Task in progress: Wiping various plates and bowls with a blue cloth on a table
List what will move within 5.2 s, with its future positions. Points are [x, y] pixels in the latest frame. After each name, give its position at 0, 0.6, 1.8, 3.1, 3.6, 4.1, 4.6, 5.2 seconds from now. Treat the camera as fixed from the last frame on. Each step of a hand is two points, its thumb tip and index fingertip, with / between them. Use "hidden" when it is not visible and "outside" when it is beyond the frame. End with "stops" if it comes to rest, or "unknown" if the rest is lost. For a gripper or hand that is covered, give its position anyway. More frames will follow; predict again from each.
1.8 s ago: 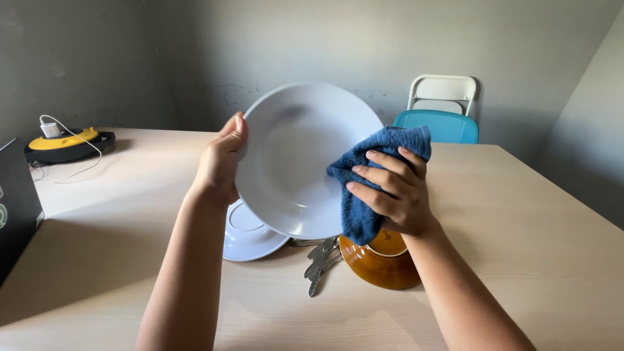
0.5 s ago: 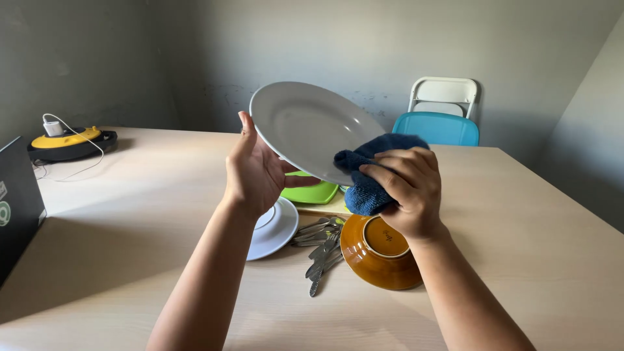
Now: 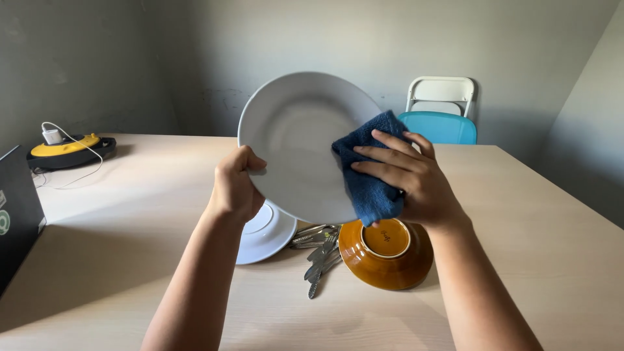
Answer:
large white plate: [314, 148] [343, 198] [342, 188] [343, 219] [385, 166] [353, 197] [305, 139] [340, 208]
blue cloth: [371, 168] [363, 169] [395, 179] [382, 207] [426, 180] [370, 199] [344, 178] [353, 174]
left hand: [258, 165]/[264, 156] [308, 190]/[297, 179] [297, 194]/[321, 159] [321, 181]/[311, 162] [330, 173]/[338, 156] [341, 169]/[356, 168] [244, 134]/[257, 134] [321, 156]/[334, 167]
right hand: [360, 226]/[354, 168] [327, 201]/[339, 145] [390, 163]/[397, 147] [375, 180]/[361, 148] [452, 142]/[449, 129] [359, 173]/[391, 120] [332, 209]/[318, 171] [334, 192]/[337, 142]

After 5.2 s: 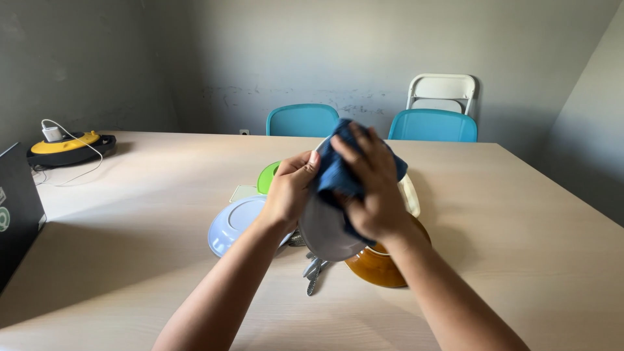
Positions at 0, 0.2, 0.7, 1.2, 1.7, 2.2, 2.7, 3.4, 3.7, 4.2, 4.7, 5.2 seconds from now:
large white plate: [338, 205] [335, 160] [311, 139] [326, 181] [355, 160] [324, 155] [362, 160] [348, 168] [313, 145] [359, 180] [354, 182] [308, 132]
blue cloth: [351, 171] [335, 179] [368, 178] [380, 174] [408, 170] [355, 197] [358, 202] [378, 179] [339, 178] [364, 180] [371, 170] [334, 176]
left hand: [319, 153]/[332, 164] [294, 145]/[305, 153] [243, 131]/[259, 136] [288, 153]/[298, 163] [304, 142]/[304, 136] [277, 142]/[298, 141] [298, 155]/[312, 151] [312, 140]/[330, 144] [265, 125]/[271, 127] [320, 146]/[344, 148] [323, 149]/[349, 158] [235, 109]/[271, 123]
right hand: [332, 189]/[335, 139] [302, 223]/[298, 170] [348, 212]/[357, 161] [376, 180]/[383, 116] [422, 146]/[432, 135] [351, 207]/[328, 174] [309, 236]/[311, 163] [358, 168]/[381, 119] [333, 195]/[316, 165] [333, 188]/[327, 150] [348, 177]/[349, 135] [321, 210]/[303, 186]

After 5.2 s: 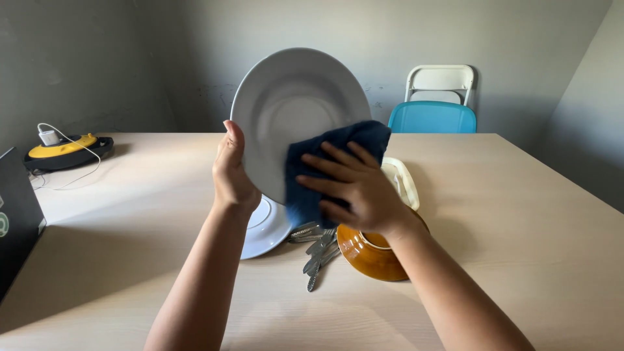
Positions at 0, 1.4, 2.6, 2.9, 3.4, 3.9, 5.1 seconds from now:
large white plate: [301, 128] [329, 161] [329, 218] [341, 172] [348, 145] [338, 209] [294, 149]
blue cloth: [330, 172] [398, 175] [375, 181] [404, 161] [406, 169] [375, 168] [353, 177]
left hand: [226, 106]/[264, 120] [279, 160]/[283, 149] [312, 203]/[333, 194] [308, 172]/[309, 130] [298, 168]/[299, 126] [305, 200]/[333, 159] [261, 149]/[249, 119]
right hand: [318, 206]/[299, 183] [393, 147]/[393, 129] [375, 181]/[363, 160] [408, 147]/[407, 124] [404, 141]/[416, 124] [378, 164]/[376, 133] [349, 187]/[340, 172]

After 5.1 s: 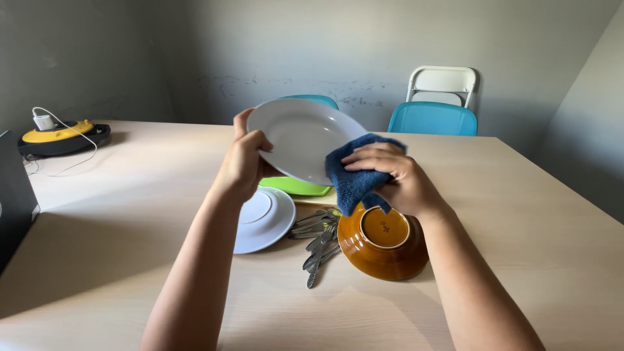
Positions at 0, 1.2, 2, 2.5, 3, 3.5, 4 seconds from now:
large white plate: [308, 142] [405, 183] [385, 224] [388, 238] stops
blue cloth: [359, 175] [497, 204] [430, 226] [385, 245] [323, 271] [341, 258] [342, 272]
left hand: [266, 143]/[255, 111] [353, 198]/[358, 188] [352, 247]/[372, 229] [374, 233]/[373, 198] [329, 235]/[333, 214] [341, 247]/[346, 212] [331, 254]/[332, 218]
right hand: [355, 185]/[346, 169] [548, 149]/[536, 149] [463, 163]/[444, 166] [402, 175]/[383, 185] [349, 276]/[354, 208] [399, 199]/[397, 190] [385, 216]/[385, 191]

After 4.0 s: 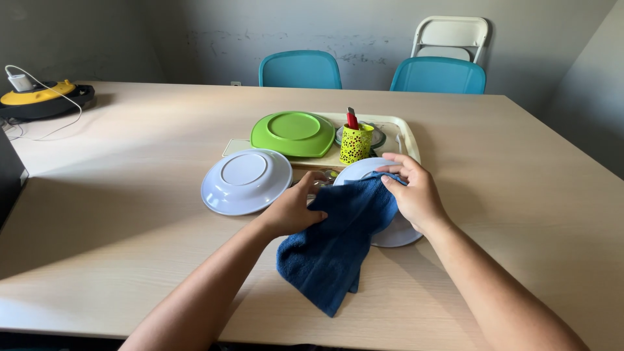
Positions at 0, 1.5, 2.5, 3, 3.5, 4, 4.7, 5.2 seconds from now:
blue cloth: [337, 234] [333, 245] [333, 234] [336, 219] [356, 222] [364, 217] [371, 213] [370, 215]
left hand: [327, 217]/[327, 181] [303, 272]/[316, 264] [308, 214]/[313, 186] [307, 197]/[302, 177] [299, 197]/[294, 178] [273, 213]/[264, 174] [268, 213]/[257, 176] [269, 208]/[256, 174]
right hand: [383, 178]/[383, 152] [362, 272]/[350, 255] [356, 215]/[349, 202] [364, 194]/[356, 190] [365, 196]/[364, 192] [375, 194]/[376, 187] [379, 193]/[380, 187] [377, 199]/[378, 189]

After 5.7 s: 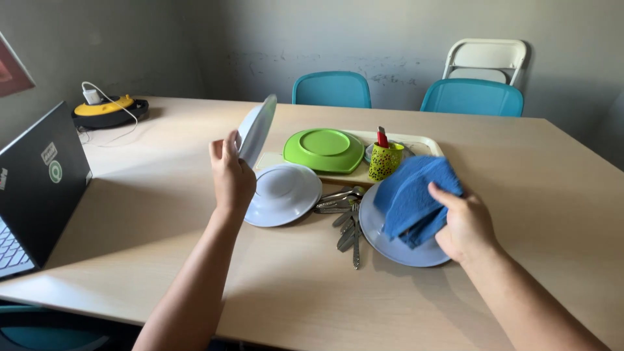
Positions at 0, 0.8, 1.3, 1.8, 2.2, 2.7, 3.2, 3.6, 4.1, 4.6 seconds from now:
blue cloth: [417, 200] [360, 194] [373, 183] [343, 198] [378, 196] [362, 189] [355, 204] [337, 192] [353, 195] [362, 170]
small white plate: [255, 135] [358, 194] [355, 195] [326, 168] [372, 220] [338, 181] [359, 206] [314, 165] [356, 211] [327, 175]
left hand: [235, 164]/[235, 133] [319, 192]/[317, 180] [314, 165]/[325, 169] [273, 156]/[288, 156] [333, 184]/[346, 188] [292, 160]/[306, 160] [312, 172]/[325, 176] [265, 149]/[278, 150] [315, 178]/[324, 187] [277, 155]/[295, 157]
right hand: [415, 178]/[426, 165] [328, 210]/[329, 172] [358, 181]/[364, 149] [325, 219]/[317, 189] [349, 192]/[355, 154] [346, 197]/[341, 165] [328, 210]/[322, 181] [325, 224]/[320, 186] [330, 216]/[328, 180] [352, 192]/[351, 155]

